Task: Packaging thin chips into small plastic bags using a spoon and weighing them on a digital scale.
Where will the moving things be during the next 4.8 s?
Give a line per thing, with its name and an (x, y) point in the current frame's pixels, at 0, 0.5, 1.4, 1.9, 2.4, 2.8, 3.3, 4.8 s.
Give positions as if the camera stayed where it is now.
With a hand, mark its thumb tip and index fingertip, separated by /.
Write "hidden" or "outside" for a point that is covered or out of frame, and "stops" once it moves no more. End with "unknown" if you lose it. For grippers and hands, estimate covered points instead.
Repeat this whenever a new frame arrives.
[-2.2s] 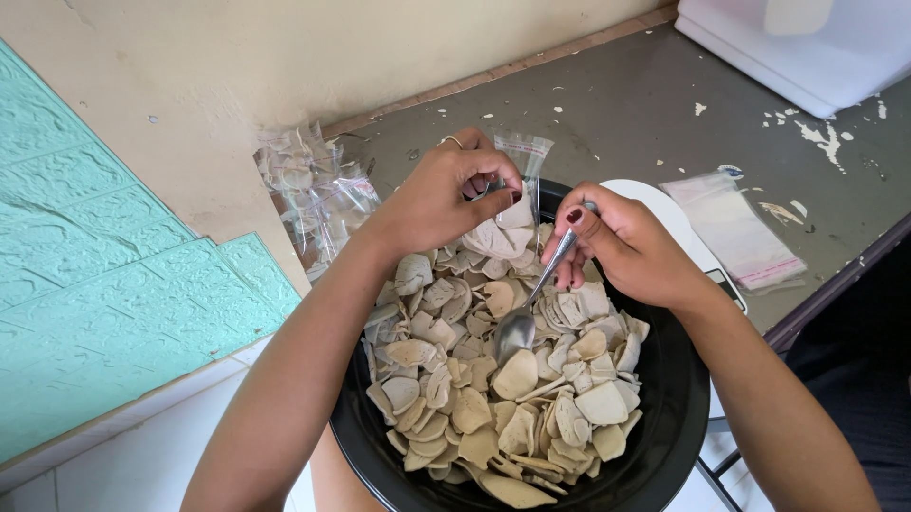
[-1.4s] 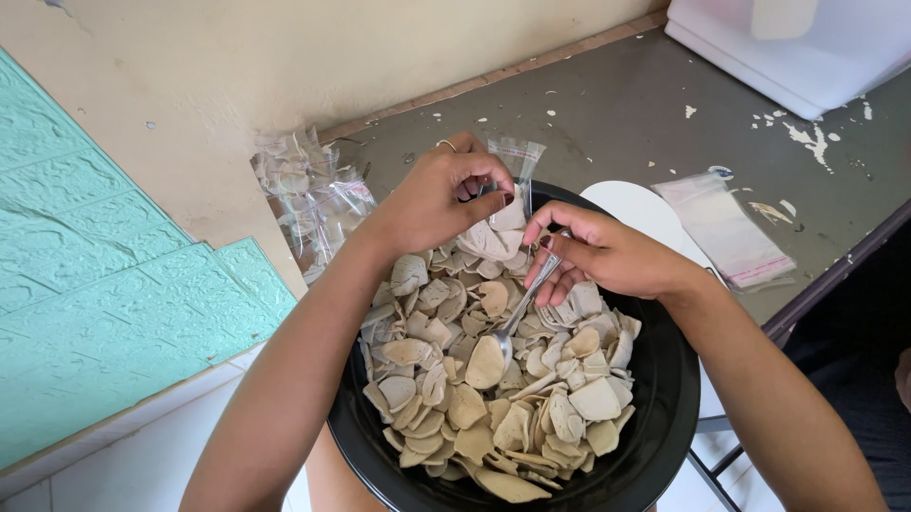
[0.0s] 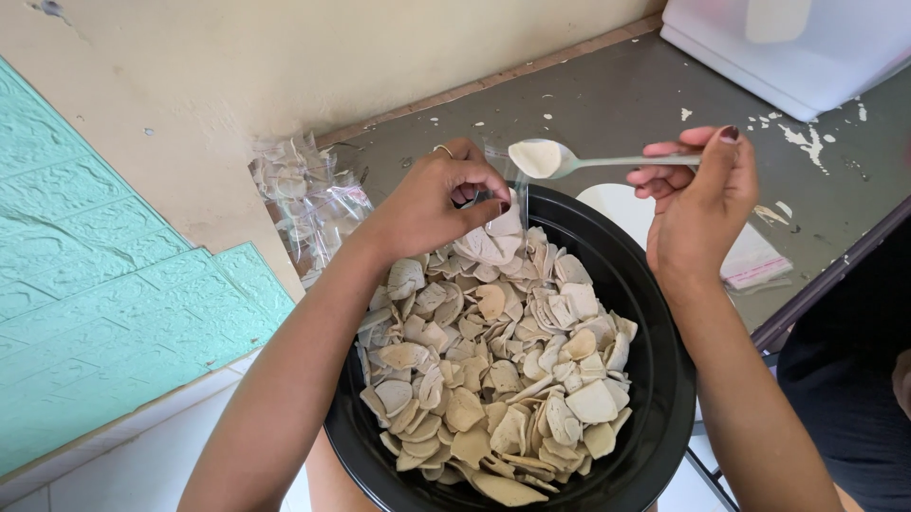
metal spoon: (587, 162) (561, 164) (538, 280) (528, 296) (529, 329) (511, 313) (505, 309) (565, 199)
small clear plastic bag of chips: (495, 219) (494, 222) (501, 217) (502, 218) (500, 217) (509, 189) (518, 175) (488, 211)
left hand: (503, 206)/(514, 203) (503, 210)/(507, 201) (506, 206)/(512, 199) (509, 207)/(512, 202) (508, 205)/(509, 202) (526, 183)/(527, 180) (513, 188)/(516, 185) (496, 196)/(494, 191)
right hand: (729, 133)/(689, 143) (669, 146)/(636, 157) (577, 197)/(554, 229) (547, 218)/(534, 253) (536, 247)/(528, 281) (496, 236)/(496, 265) (486, 239)/(489, 266) (616, 109)/(598, 136)

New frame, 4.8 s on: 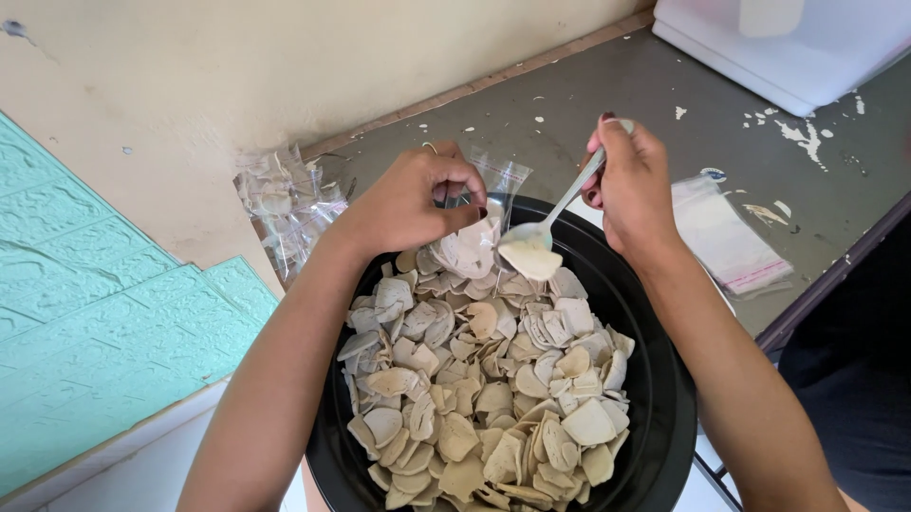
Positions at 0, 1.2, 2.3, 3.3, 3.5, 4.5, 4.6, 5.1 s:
metal spoon: (557, 212) (556, 149) (540, 173) (569, 156) (589, 189) (548, 238) (551, 229) (536, 230)
right hand: (606, 119)/(589, 147) (645, 107)/(619, 124) (601, 120)/(579, 144) (676, 104)/(633, 128) (704, 105)/(657, 131) (567, 141)/(556, 175) (572, 137)/(561, 169) (553, 153)/(542, 176)

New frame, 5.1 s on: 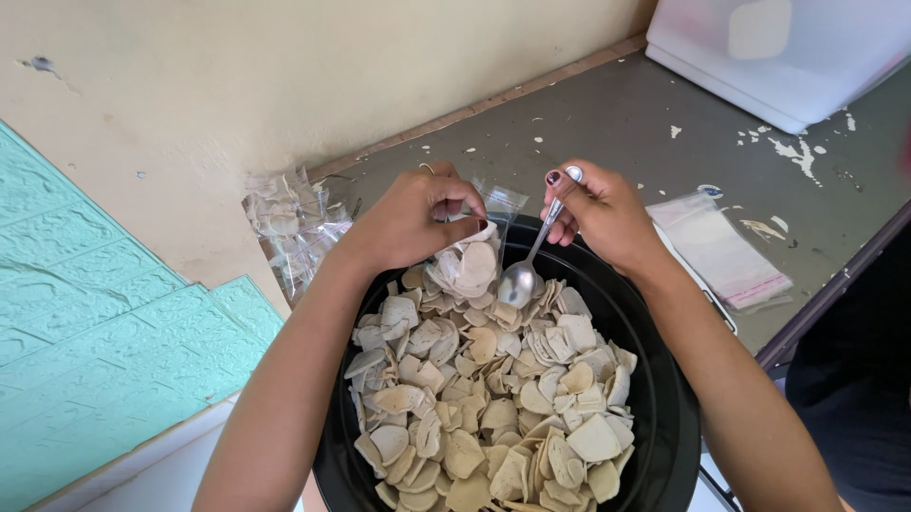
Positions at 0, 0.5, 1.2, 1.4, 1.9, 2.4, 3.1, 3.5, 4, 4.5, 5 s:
metal spoon: (537, 246) (531, 242) (528, 312) (531, 312) (524, 270) (512, 297) (499, 307) (522, 300) (529, 292) (519, 319) (519, 319)
right hand: (552, 172)/(541, 194) (548, 177)/(535, 203) (522, 246)/(518, 266) (523, 238)/(521, 260) (531, 203)/(525, 224) (522, 228)/(513, 251) (517, 247)/(507, 265) (526, 219)/(522, 244) (522, 213)/(521, 244) (514, 249)/(512, 274) (516, 249)/(515, 277)

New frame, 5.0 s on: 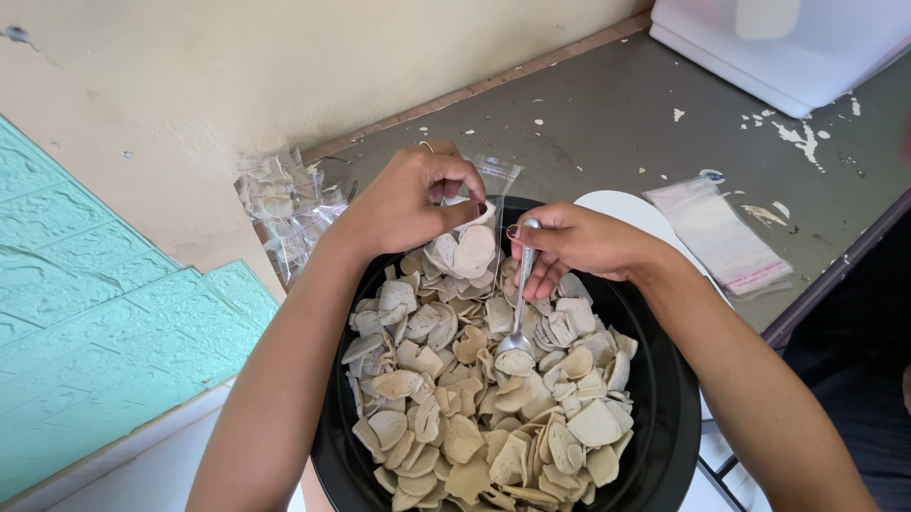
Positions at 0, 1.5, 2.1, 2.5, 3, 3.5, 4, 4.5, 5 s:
metal spoon: (520, 306) (548, 241) (578, 161) (528, 192) (544, 163) (587, 166) (537, 232) (526, 264) (499, 289)
right hand: (517, 234)/(515, 263) (577, 134)/(561, 168) (685, 113)/(644, 134) (587, 132)/(561, 163) (619, 122)/(592, 140) (721, 116)/(668, 133) (555, 158)/(547, 194) (532, 181)/(529, 213) (509, 215)/(501, 239)

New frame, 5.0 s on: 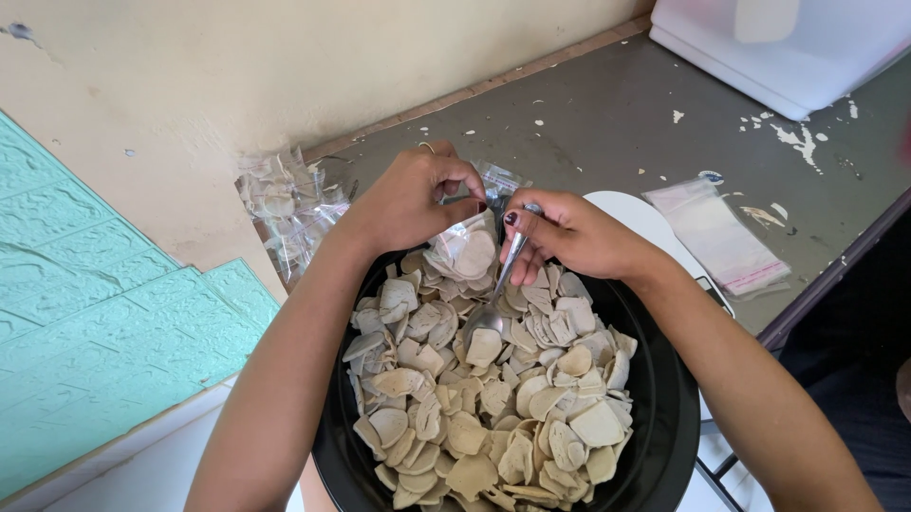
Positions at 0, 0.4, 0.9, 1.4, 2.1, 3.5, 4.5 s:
metal spoon: (500, 287) (502, 288) (508, 307) (509, 323) (564, 210) (604, 165) (541, 257)
small clear plastic bag of chips: (468, 236) (468, 236) (467, 235) (468, 235) (466, 235) (477, 250) (518, 227)
left hand: (484, 207)/(478, 200) (483, 207)/(479, 200) (482, 206)/(479, 200) (484, 206)/(478, 202) (484, 217)/(487, 208) (497, 226)/(504, 214) (504, 246)/(491, 135)
right hand: (510, 214)/(502, 238) (515, 214)/(503, 235) (506, 229)/(502, 257) (501, 244)/(500, 270) (612, 133)/(604, 144) (741, 135)/(681, 145) (522, 200)/(514, 204)

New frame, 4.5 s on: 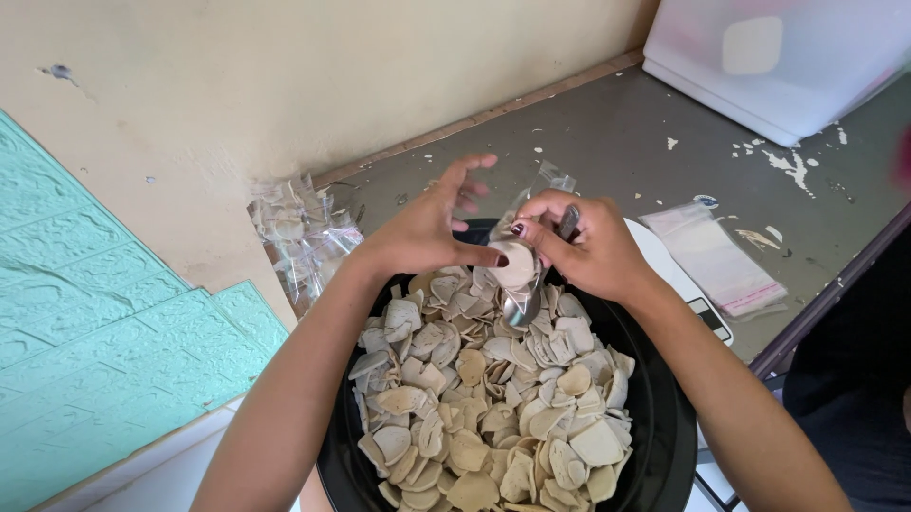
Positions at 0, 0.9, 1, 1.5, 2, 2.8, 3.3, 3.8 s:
metal spoon: (539, 277) (554, 236) (554, 235) (559, 234) (582, 227) (574, 218) (573, 217) (563, 210)
small clear plastic bag of chips: (517, 249) (492, 196) (493, 194) (485, 195) (472, 196) (500, 201) stops
left hand: (504, 267)/(491, 164) (507, 268)/(504, 199) (508, 267)/(503, 205) (505, 251)/(492, 188) (495, 217)/(481, 189) (499, 249)/(497, 194) (501, 245)/(496, 188) (505, 245)/(502, 181)
right hand: (521, 224)/(513, 227) (581, 165)/(561, 172) (583, 164)/(563, 172) (604, 157)/(578, 179) (722, 150)/(657, 189) (718, 143)/(664, 187) (687, 148)/(646, 190) (680, 148)/(643, 186)

